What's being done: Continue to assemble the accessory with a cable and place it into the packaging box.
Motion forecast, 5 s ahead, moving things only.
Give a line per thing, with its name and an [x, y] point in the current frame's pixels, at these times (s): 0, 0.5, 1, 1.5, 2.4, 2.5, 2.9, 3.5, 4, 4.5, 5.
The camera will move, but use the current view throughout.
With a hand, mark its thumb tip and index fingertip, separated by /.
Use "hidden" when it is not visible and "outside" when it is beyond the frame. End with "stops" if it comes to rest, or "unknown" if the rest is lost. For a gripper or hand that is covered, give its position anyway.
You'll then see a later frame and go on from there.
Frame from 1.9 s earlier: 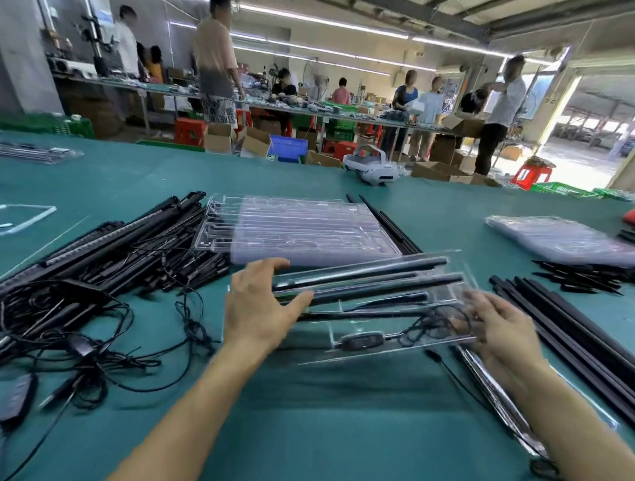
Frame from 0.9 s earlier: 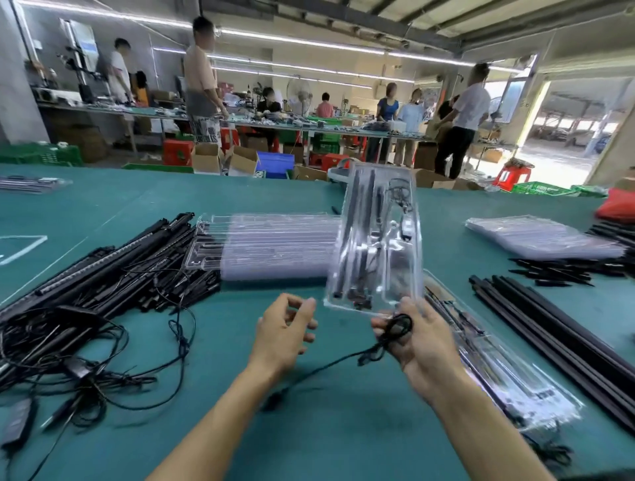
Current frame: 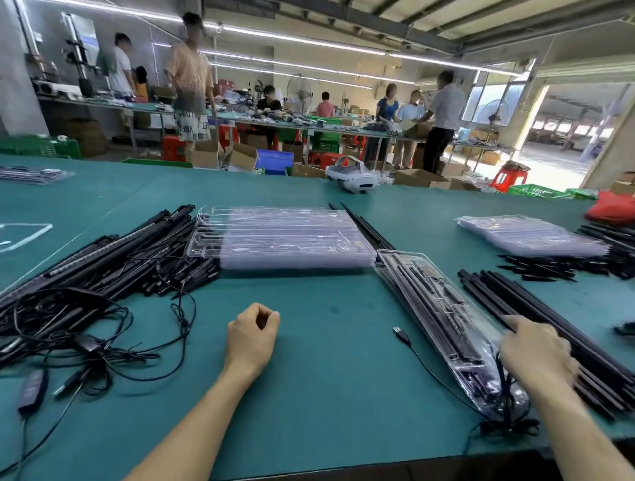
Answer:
clear blister pack filled with black parts: [444, 322] [451, 321] [453, 324] [444, 320] [358, 273] stops
clear plastic clamshell tray: [273, 233] [273, 233] [273, 233] [273, 233] [291, 258] [291, 274] [301, 310] [302, 335] [308, 330] stops
left hand: [275, 311]/[274, 323] [275, 313]/[274, 325] [276, 313]/[275, 325] [257, 291]/[253, 294] [187, 299]/[190, 295] [177, 312]/[183, 307] [179, 313]/[175, 311] [251, 294]/[246, 290] [251, 292]/[243, 294] [267, 297]/[250, 297] [267, 299]/[247, 297]
right hand: [510, 332]/[507, 316] [444, 358]/[439, 319] [454, 368]/[435, 323] [410, 353]/[426, 329] [380, 339]/[399, 285] [366, 336]/[384, 283] [342, 360]/[339, 344] [333, 317]/[346, 328] [391, 241]/[386, 237] [382, 268]/[381, 263] [382, 263]/[388, 261]

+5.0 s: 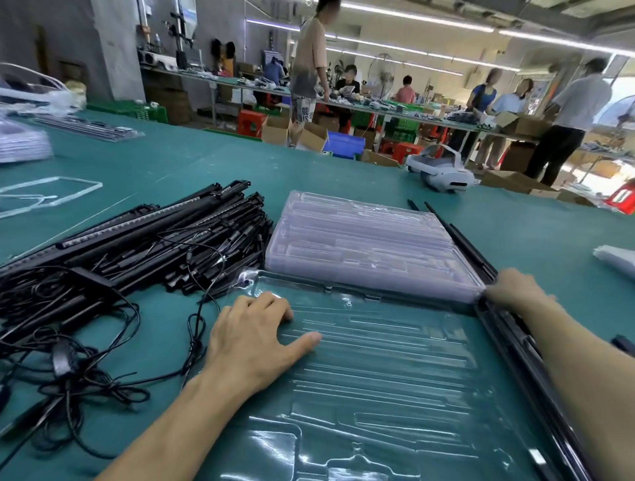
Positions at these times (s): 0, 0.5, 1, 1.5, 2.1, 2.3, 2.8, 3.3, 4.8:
long black rod: hidden hidden [468, 247] [519, 247] [352, 353] [363, 368] [356, 396] [346, 397] [342, 410]
left hand: [319, 335]/[292, 319] [321, 335]/[293, 320] [321, 333]/[293, 319] [273, 293]/[273, 313] [210, 266]/[233, 278] [198, 268]/[226, 277] [191, 273]/[218, 279] [215, 275]/[234, 284] [321, 381]/[319, 355]
right hand: [487, 299]/[497, 299] [486, 309]/[486, 304] [511, 280]/[513, 287] [558, 154]/[554, 139] [250, 333]/[235, 315] [268, 355]/[250, 321] [304, 368]/[303, 365] [292, 367]/[290, 364] [348, 330]/[338, 315]

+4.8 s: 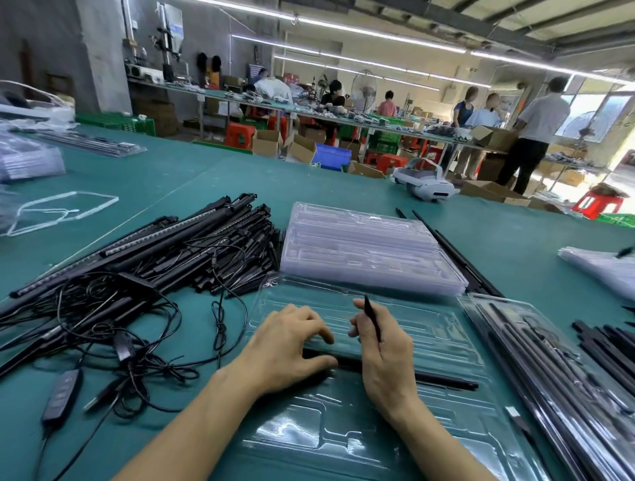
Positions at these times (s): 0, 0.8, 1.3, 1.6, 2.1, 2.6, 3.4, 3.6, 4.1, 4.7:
short black pointed stake: [372, 317] [414, 419] [404, 415] [407, 418] [421, 424] stops
black folding LED lamp with cable: hidden hidden hidden [136, 251] [148, 241] [211, 202] [485, 238] [513, 358] [568, 352] [620, 308]
black folding LED lamp with cable: hidden hidden hidden hidden hidden hidden [255, 270] [226, 269] stops
left hand: [337, 359]/[333, 339] [344, 399]/[335, 340] [344, 397]/[333, 340] [332, 335]/[314, 331] [165, 261]/[140, 240] [225, 224]/[212, 219] [417, 292]/[404, 304] [434, 363]/[416, 356] [330, 320]/[320, 307] [271, 341]/[249, 347]
right hand: [359, 315]/[351, 303] [418, 409]/[387, 393] [409, 410]/[395, 408] [387, 405]/[391, 380] [387, 402]/[380, 352] [386, 400]/[381, 360] [386, 416]/[390, 353] [409, 408]/[405, 362] [482, 298]/[454, 303] [622, 277]/[586, 279]

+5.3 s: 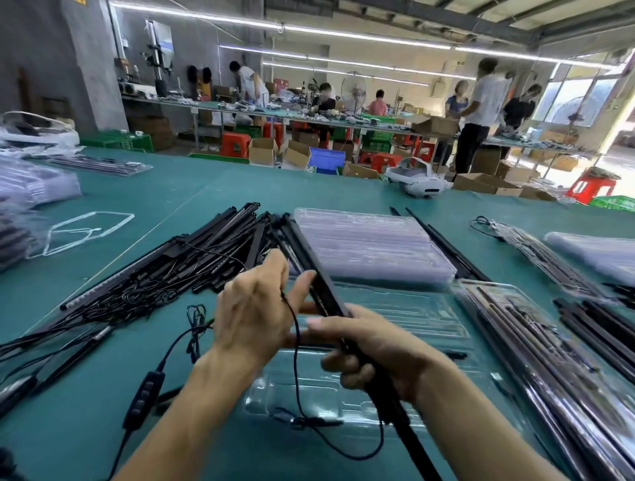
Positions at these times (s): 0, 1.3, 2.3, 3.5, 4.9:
black folding LED lamp with cable: [352, 342] [468, 289] [330, 324] [301, 289] [329, 334]
black folding LED lamp with cable: [254, 253] [254, 253] [254, 253] [254, 253] [241, 285]
left hand: [312, 270]/[279, 288] [166, 267]/[178, 282] [223, 258]/[215, 252] [291, 319]/[286, 329] [176, 271]/[176, 296]
right hand: [303, 328]/[289, 315] [475, 242]/[476, 260] [302, 325]/[298, 326] [281, 308]/[278, 300] [301, 344]/[302, 336]

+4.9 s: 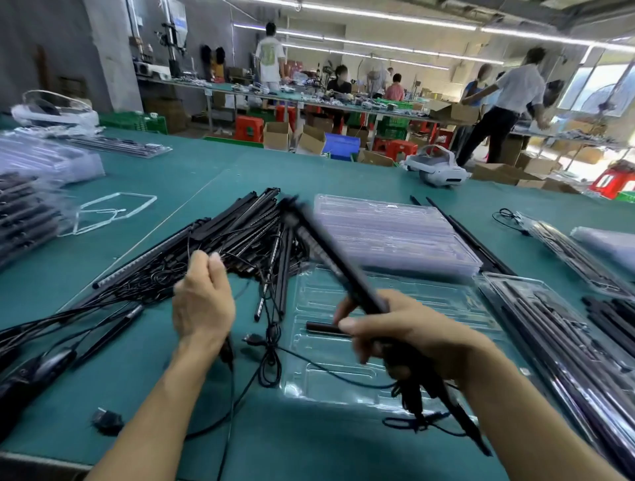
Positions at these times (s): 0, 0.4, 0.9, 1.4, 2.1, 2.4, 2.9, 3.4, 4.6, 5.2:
black folding LED lamp with cable: [382, 322] [540, 283] [523, 305] [565, 305] [381, 296] [379, 299] [341, 273] [355, 278] [398, 335] [406, 347]
black folding LED lamp with cable: [276, 270] [276, 276] [283, 268] [258, 278] [273, 272] stops
left hand: [208, 254]/[209, 279] [206, 272]/[206, 271] [290, 300]/[280, 268] [211, 283]/[227, 260] [286, 250]/[339, 259] [347, 273]/[349, 276] [288, 255]/[299, 264] [320, 272]/[316, 265] [367, 319]/[355, 307] [372, 358]/[361, 333]
right hand: [339, 331]/[338, 323] [513, 223]/[515, 238] [501, 251]/[506, 262] [536, 251]/[527, 262] [389, 309]/[387, 300] [363, 318]/[386, 302] [510, 266]/[499, 314] [404, 329]/[415, 296] [471, 357]/[465, 336] [482, 357]/[473, 342]

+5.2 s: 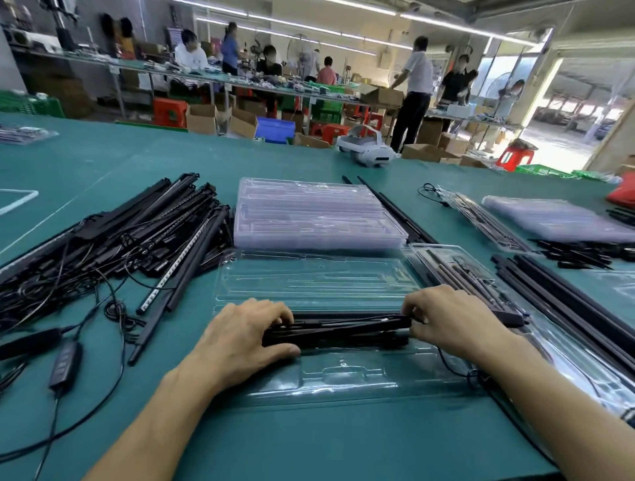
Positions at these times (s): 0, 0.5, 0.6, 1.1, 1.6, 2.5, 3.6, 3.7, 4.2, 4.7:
black folding LED lamp with cable: [337, 328] [338, 326] [338, 325] [347, 317] [351, 314] [345, 333] [343, 334] [342, 334] [339, 335] [337, 331]
left hand: [302, 346]/[291, 322] [294, 346]/[281, 327] [295, 345]/[282, 329] [293, 338]/[282, 323] [293, 343]/[282, 329] [298, 353]/[284, 343] [300, 343]/[300, 312] [301, 337]/[302, 313] [297, 332]/[301, 311] [291, 327]/[294, 310]
right hand: [409, 326]/[401, 313] [424, 321]/[390, 303] [420, 318]/[400, 306] [448, 308]/[438, 307] [465, 303]/[468, 295] [413, 341]/[410, 325] [399, 352]/[397, 346] [403, 333]/[394, 321] [409, 327]/[401, 324] [400, 301]/[398, 296]

